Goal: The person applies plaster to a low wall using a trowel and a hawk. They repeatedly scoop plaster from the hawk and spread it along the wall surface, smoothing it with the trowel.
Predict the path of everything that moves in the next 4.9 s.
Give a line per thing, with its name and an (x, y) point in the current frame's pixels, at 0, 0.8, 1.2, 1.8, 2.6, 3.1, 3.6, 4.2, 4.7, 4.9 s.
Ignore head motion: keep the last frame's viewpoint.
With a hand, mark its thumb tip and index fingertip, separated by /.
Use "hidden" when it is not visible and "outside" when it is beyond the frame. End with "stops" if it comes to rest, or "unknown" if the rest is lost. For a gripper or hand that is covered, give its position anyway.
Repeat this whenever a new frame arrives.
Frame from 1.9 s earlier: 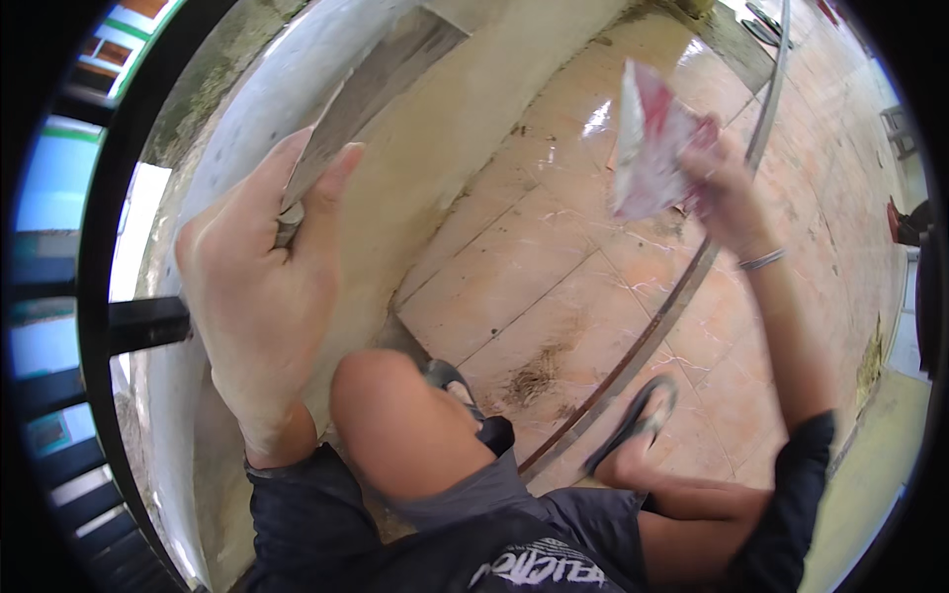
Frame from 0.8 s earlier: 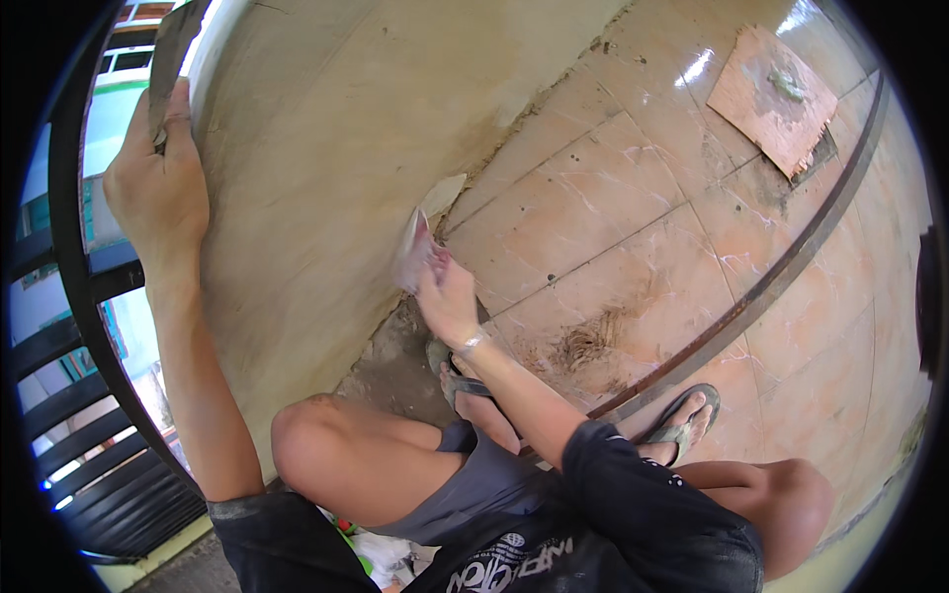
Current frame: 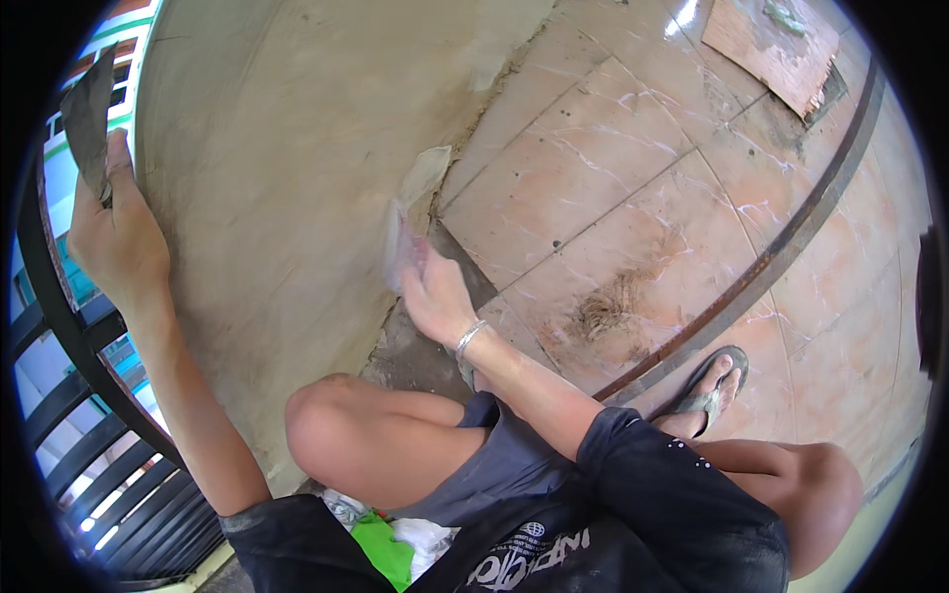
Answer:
metal putty knife: (92, 133) (103, 137) (132, 163) (155, 117) (421, 384) (772, 149) (777, 159) (797, 139) (808, 181) (776, 159)
red plastic plaster spreader: (403, 249) (472, 158) (482, 146) (443, 149) (778, 197) (871, 134) (812, 129) (821, 148) (838, 163) (849, 154)
left hand: (119, 139)/(114, 131) (119, 143)/(116, 132) (131, 167)/(132, 162) (145, 144)/(136, 134) (459, 426)/(421, 386) (747, 230)/(725, 178) (775, 221)/(749, 182) (826, 234)/(803, 174) (815, 263)/(802, 202) (786, 243)/(765, 191)
right hand: (408, 235)/(413, 222) (458, 153)/(464, 138) (476, 133)/(471, 125) (448, 158)/(448, 152) (874, 305)/(806, 124) (885, 181)/(880, 139) (833, 147)/(820, 126) (826, 182)/(822, 156) (855, 166)/(852, 150) (857, 172)/(854, 151)

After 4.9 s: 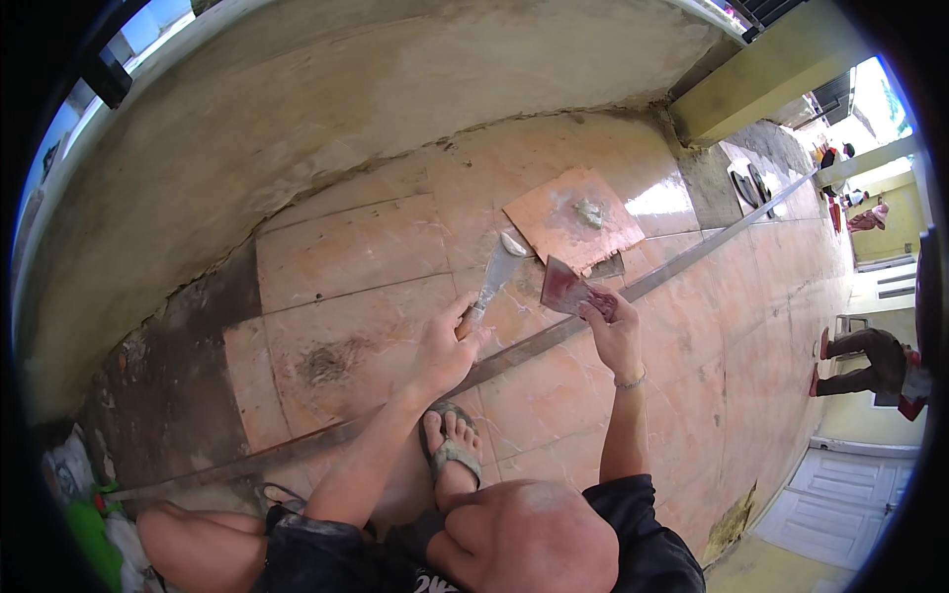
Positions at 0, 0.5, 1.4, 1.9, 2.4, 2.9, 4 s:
metal putty knife: (495, 276) (509, 306) (283, 318) (277, 322) (270, 335) (237, 336) (200, 352)
red plastic plaster spreader: (574, 292) (546, 301) (357, 60) (334, 102) (314, 125) (365, 47) (322, 166)
left hand: (484, 332)/(482, 298) (464, 331)/(488, 303) (278, 358)/(269, 327) (273, 367)/(265, 336) (266, 367)/(257, 340) (252, 352)/(235, 339) (230, 373)/(212, 361)
right hand: (578, 305)/(581, 291) (562, 305)/(557, 293) (340, 88)/(361, 42) (339, 117)/(351, 93) (294, 125)/(313, 71) (341, 79)/(359, 25) (299, 187)/(312, 153)

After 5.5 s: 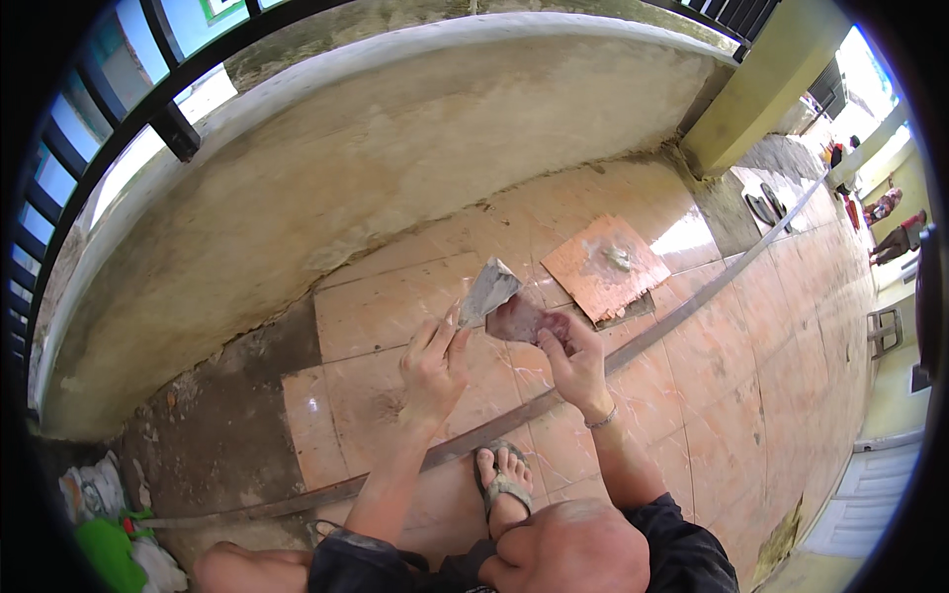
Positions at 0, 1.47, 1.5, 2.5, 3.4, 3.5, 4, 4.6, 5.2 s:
metal putty knife: (482, 296) (502, 308) (502, 309) (478, 294) (505, 310) (495, 302) (508, 316) (480, 318) (358, 321)
red plastic plaster spreader: (523, 320) (597, 281) (596, 281) (547, 328) (579, 308) (587, 308) (564, 313) (574, 315) (445, 103)
left hand: (464, 331)/(455, 306) (481, 344)/(474, 318) (480, 344)/(474, 318) (477, 332)/(464, 311) (491, 353)/(487, 328) (488, 347)/(481, 321) (488, 347)/(490, 326) (443, 354)/(462, 321) (360, 350)/(353, 334)
right hand: (541, 333)/(540, 321) (613, 305)/(618, 285) (612, 307)/(617, 287) (568, 355)/(571, 346) (607, 304)/(605, 293) (606, 313)/(606, 296) (582, 327)/(586, 305) (591, 324)/(596, 299) (438, 122)/(449, 87)

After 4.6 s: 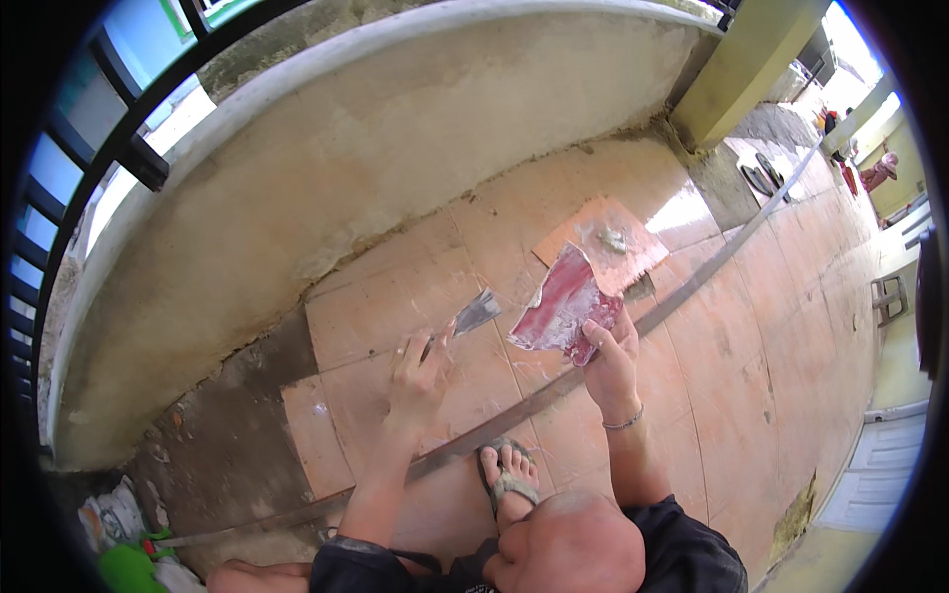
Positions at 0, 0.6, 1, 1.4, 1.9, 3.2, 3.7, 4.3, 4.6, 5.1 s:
metal putty knife: (469, 317) (346, 330) (331, 322) (551, 303) (573, 289) (286, 302) (255, 197) (279, 155) (270, 209) (263, 191)
red plastic plaster spreader: (566, 308) (412, 97) (394, 187) (626, 243) (602, 219) (566, 213) (594, 101) (398, 228) (395, 216) (385, 225)
left hand: (434, 357)/(450, 322) (351, 359)/(343, 343) (352, 348)/(337, 337) (524, 318)/(536, 285) (550, 302)/(551, 299) (249, 322)/(266, 279) (236, 212)/(258, 197) (257, 186)/(258, 172) (257, 244)/(255, 233) (244, 214)/(247, 196)
right hand: (584, 317)/(589, 290) (407, 118)/(414, 81) (403, 180)/(396, 146) (640, 239)/(646, 232) (599, 215)/(609, 223) (588, 217)/(577, 204) (621, 100)/(611, 94) (401, 231)/(401, 225) (403, 215)/(401, 207) (378, 224)/(390, 212)

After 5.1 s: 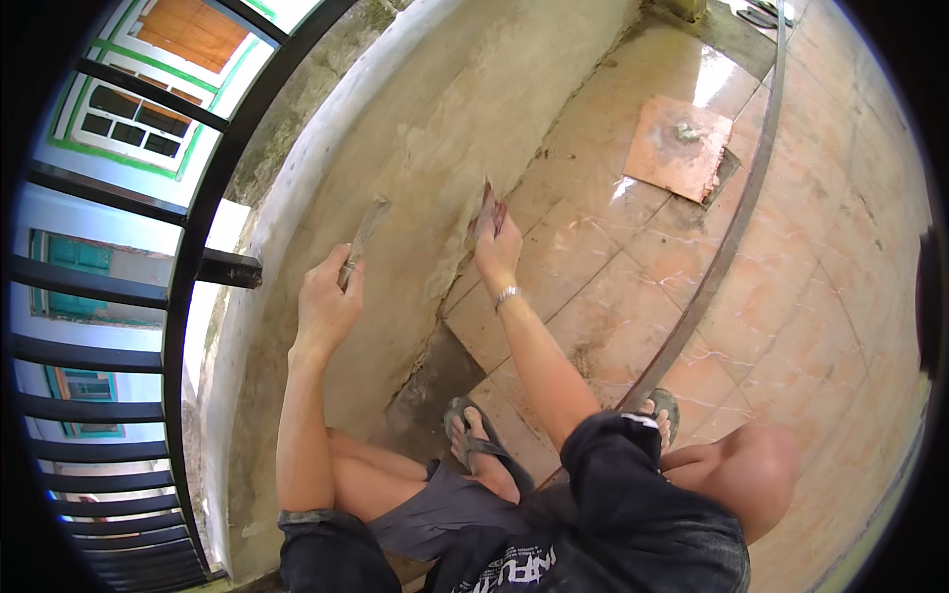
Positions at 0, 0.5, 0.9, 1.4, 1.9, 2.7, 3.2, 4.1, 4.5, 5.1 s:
metal putty knife: (365, 234) (354, 226) (353, 224) (348, 223) (345, 224) (341, 224) (342, 224) (312, 224) (265, 230) (233, 239)
red plastic plaster spreader: (489, 212) (429, 222) (438, 233) (436, 229) (466, 223) (447, 201) (484, 211) (432, 224) (338, 223) (472, 147)
left hand: (358, 264)/(350, 248) (351, 261)/(343, 249) (350, 259)/(343, 246) (345, 257)/(337, 247) (344, 256)/(339, 249) (343, 259)/(337, 255) (343, 258)/(338, 254) (321, 262)/(318, 261) (286, 268)/(285, 255) (262, 282)/(263, 267)
right hand: (483, 214)/(486, 199) (428, 241)/(437, 222) (441, 248)/(444, 235) (454, 226)/(450, 218) (473, 218)/(468, 208) (467, 207)/(462, 203) (485, 211)/(485, 210) (438, 237)/(441, 220) (356, 227)/(368, 175) (452, 155)/(452, 143)

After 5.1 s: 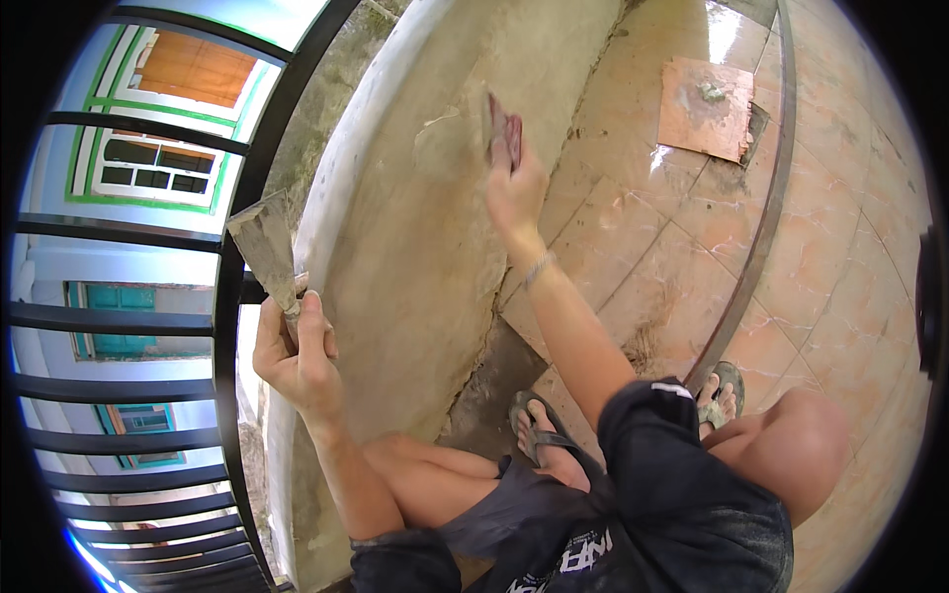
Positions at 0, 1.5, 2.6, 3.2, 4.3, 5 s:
metal putty knife: (271, 258) (305, 211) (290, 233) (285, 221) (456, 216) (456, 221)
red plastic plaster spreader: (503, 133) (544, 13) outside (474, 112) (582, 117) (502, 180)
left hand: (307, 296)/(306, 281) (329, 246)/(334, 258) (318, 259)/(323, 261) (315, 253)/(322, 251) (439, 280)/(429, 253) (444, 268)/(441, 245)
right hand: (484, 145)/(481, 133) (539, 12)/outside outside (486, 121)/(490, 108) (611, 171)/(598, 129) (548, 191)/(514, 173)

